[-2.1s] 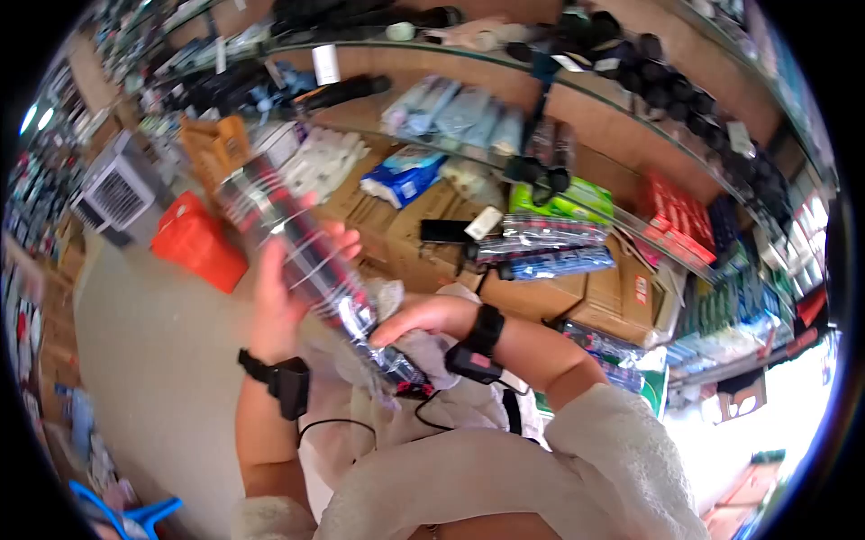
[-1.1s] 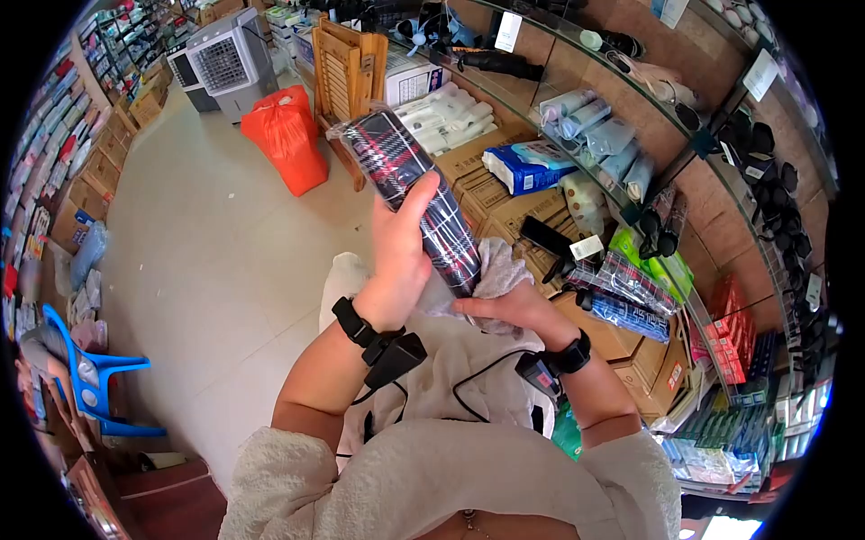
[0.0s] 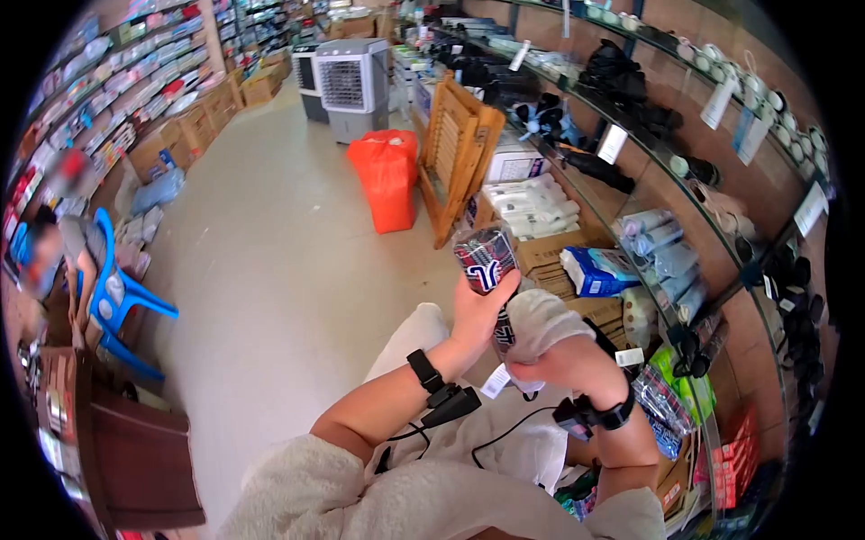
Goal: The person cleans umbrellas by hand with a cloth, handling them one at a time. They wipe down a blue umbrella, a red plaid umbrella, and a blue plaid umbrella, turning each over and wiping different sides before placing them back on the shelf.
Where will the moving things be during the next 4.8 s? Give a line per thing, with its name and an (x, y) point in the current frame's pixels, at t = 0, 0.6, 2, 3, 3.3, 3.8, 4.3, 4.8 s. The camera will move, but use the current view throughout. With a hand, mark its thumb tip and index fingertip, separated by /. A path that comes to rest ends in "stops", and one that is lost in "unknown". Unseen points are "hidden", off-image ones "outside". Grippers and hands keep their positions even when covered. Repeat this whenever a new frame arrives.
red plaid umbrella in plastic sleeve: (495, 286) (469, 288) (475, 308) (465, 298) (488, 306) (487, 302) (485, 305) (511, 326)
white cleaning cloth: (543, 327) (524, 344) (530, 365) (550, 352) (563, 379) (577, 314) (569, 351) (567, 391)
left hand: (514, 271)/(501, 259) (479, 262)/(472, 255) (453, 241)/(460, 246) (436, 241)/(442, 247) (450, 241)/(475, 245) (468, 260)/(476, 264) (458, 250)/(463, 256) (478, 262)/(493, 265)
right hand: (516, 364)/(512, 312) (487, 371)/(494, 338) (511, 384)/(503, 334) (520, 364)/(538, 334) (553, 361)/(538, 339) (506, 358)/(524, 321) (530, 362)/(548, 323) (583, 351)/(554, 364)

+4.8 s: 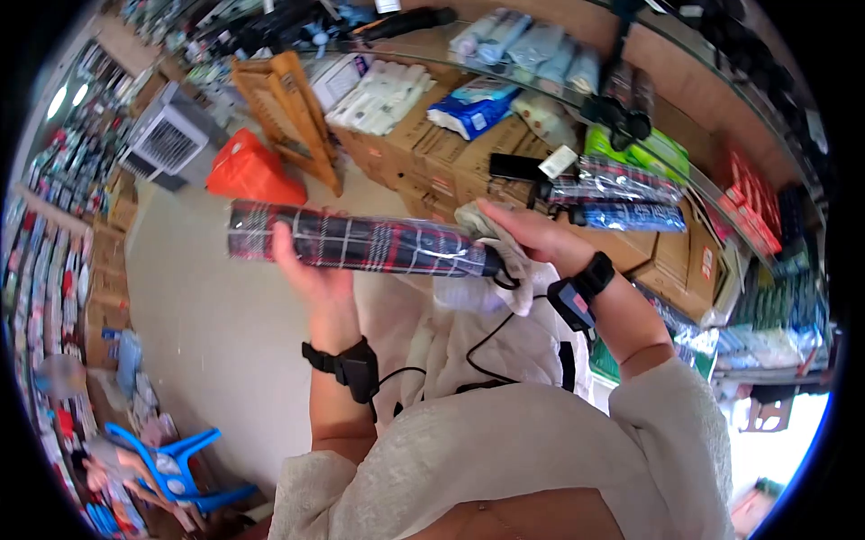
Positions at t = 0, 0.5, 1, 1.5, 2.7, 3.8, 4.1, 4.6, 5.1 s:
red plaid umbrella in plastic sleeve: (362, 244) (488, 239) (550, 260) (558, 254) (632, 299) (610, 293) (621, 295) (636, 294) (605, 275)
white cleaning cloth: (497, 250) (568, 262) (727, 338) (679, 346) stops
left hand: (273, 223)/(296, 208) (422, 211)/(441, 167) (537, 236)/(531, 196) (553, 210)/(558, 210) (510, 212)/(567, 221) (507, 236)/(557, 243) (502, 215)/(553, 227) (477, 201)/(534, 205) (486, 232)/(526, 236)
right hand: (479, 200)/(467, 230) (581, 270)/(578, 255) (710, 309)/(709, 324) (558, 317)/(558, 264) (645, 286)/(637, 285) (617, 279)/(605, 280) (635, 278)/(628, 278) (657, 279)/(645, 279) (614, 263)/(604, 264)

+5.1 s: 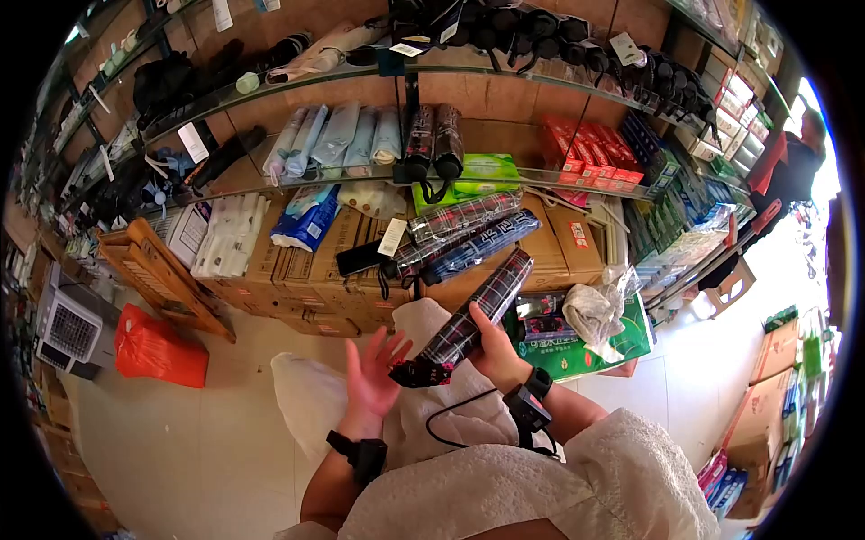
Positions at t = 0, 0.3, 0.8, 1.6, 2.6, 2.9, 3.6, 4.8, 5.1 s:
red plaid umbrella in plastic sleeve: (473, 317) (467, 320) (474, 242) (468, 239) stops
white cleaning cloth: (592, 317) (592, 317) (592, 317) (592, 317) (595, 304) (636, 302) (589, 343) (589, 343) (553, 344)
blue plaid umbrella in plastic sleeve: (545, 325) (545, 325) (545, 325) (545, 325) (545, 325) (545, 325) (545, 325) (573, 324) (575, 330)
clear plastic wrapper: (620, 283) (620, 283) (620, 283) (620, 283) (620, 283) (620, 283) (617, 293) (569, 231) (569, 231)
left hand: (347, 340)/(385, 325) (398, 352)/(430, 352) (382, 323)/(413, 324) (383, 354)/(410, 356) (405, 353)/(429, 357) (404, 355)/(428, 360) (400, 360)/(422, 363) (412, 360)/(430, 362) (408, 363)/(426, 364)
right hand: (475, 303)/(469, 307) (467, 304)/(463, 308) (469, 236)/(465, 245) (472, 230)/(473, 253) (575, 313)/(587, 302) (656, 296)/(654, 306) (601, 305)/(602, 310) (549, 326)/(548, 316) (553, 343)/(553, 323)

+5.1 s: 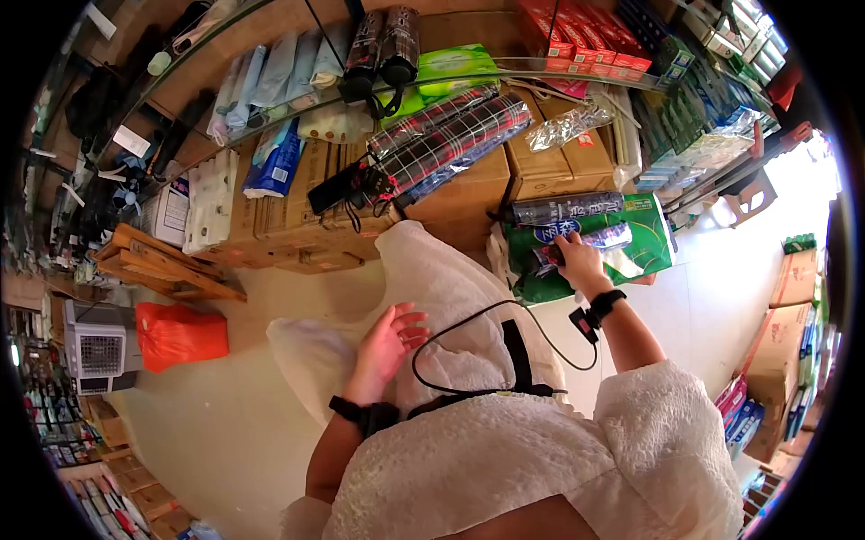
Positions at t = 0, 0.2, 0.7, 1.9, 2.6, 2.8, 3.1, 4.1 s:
white cleaning cloth: (552, 276) (494, 285) (312, 307) (210, 387) (225, 322) (203, 336) (178, 365) (221, 246)
blue plaid umbrella in plastic sleeve: (584, 246) (541, 269) (283, 326) (247, 405) (261, 401) (248, 402) (241, 393) (231, 351)
left hand: (388, 307)/(410, 304) (402, 296)/(430, 300) (302, 370)/(329, 349) (302, 433)/(282, 400) (310, 441)/(278, 405) (301, 442)/(282, 399) (296, 422)/(267, 389) (294, 429)/(268, 381)
right hand: (560, 260)/(558, 237) (541, 283)/(537, 245) (327, 322)/(287, 311) (231, 386)/(221, 372) (208, 269)/(208, 282) (206, 280)/(200, 290) (170, 318)/(168, 275) (233, 246)/(225, 254)

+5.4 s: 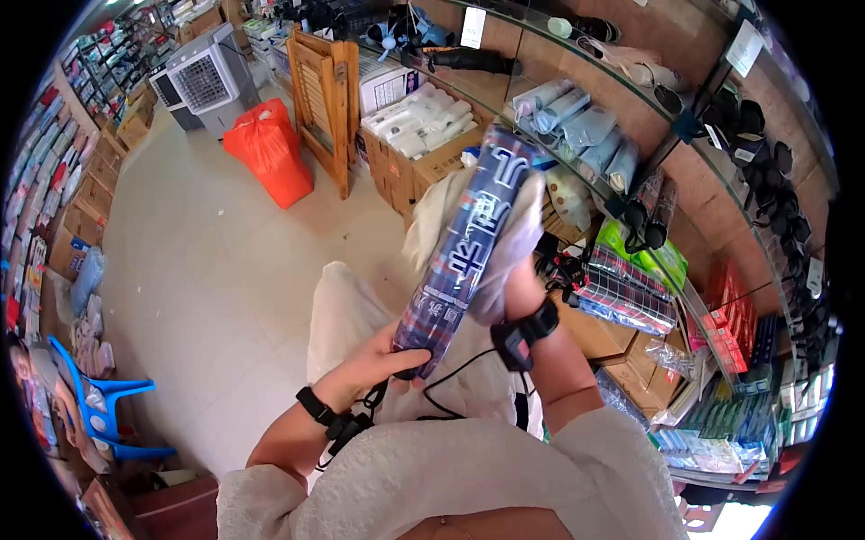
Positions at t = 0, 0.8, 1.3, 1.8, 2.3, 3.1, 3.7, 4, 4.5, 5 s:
white cleaning cloth: (493, 236) (541, 185) (522, 200) (542, 183) (509, 212) (522, 199) (487, 223) (437, 260) (497, 200) (469, 213)
blue plaid umbrella in plastic sleeve: (466, 250) (449, 247) (474, 243) (456, 245) (452, 250) (447, 244) (452, 238) (440, 202) (434, 254) (435, 264)
left hand: (430, 359)/(440, 332) (395, 317)/(385, 273) (436, 342)/(438, 315) (403, 318)/(395, 275) (418, 335)/(425, 315) (391, 316)/(379, 276) (411, 326)/(413, 297) (418, 303)/(399, 275) (393, 331)/(377, 293) (396, 356)/(405, 340)
right hand: (529, 194)/(497, 189) (527, 169)/(523, 156) (549, 151)/(513, 149) (518, 169)/(514, 155) (513, 191)/(487, 183) (523, 172)/(516, 160) (514, 185)/(479, 173) (438, 242)/(426, 230) (507, 182)/(478, 167) (510, 176)/(472, 167)

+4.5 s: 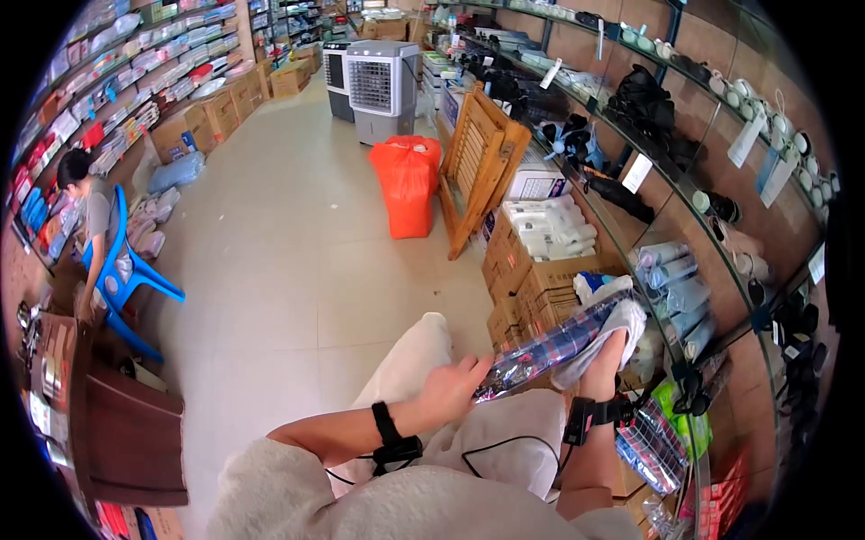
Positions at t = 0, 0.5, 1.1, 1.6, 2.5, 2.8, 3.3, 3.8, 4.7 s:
white cleaning cloth: (611, 331) (586, 332) (520, 354) (514, 358) (474, 352) (461, 347) (594, 308) (536, 327) (582, 315)
blue plaid umbrella in plastic sleeve: (547, 351) (549, 359) (533, 315) (539, 315) (477, 298) (463, 286) (512, 334) (518, 314) (531, 344)
left hand: (480, 395)/(488, 360) (483, 415)/(490, 407) (478, 389)/(466, 360) (481, 383)/(469, 354) (451, 394)/(435, 349) (440, 392)/(444, 362) (460, 404)/(455, 373) (477, 403)/(482, 396) (468, 410)/(470, 392)
right hand: (625, 320)/(608, 299) (630, 316)/(604, 297) (519, 333)/(515, 324) (513, 334)/(515, 326) (454, 340)/(454, 329) (448, 336)/(444, 326) (602, 280)/(597, 268) (563, 312)/(532, 295) (624, 289)/(606, 272)

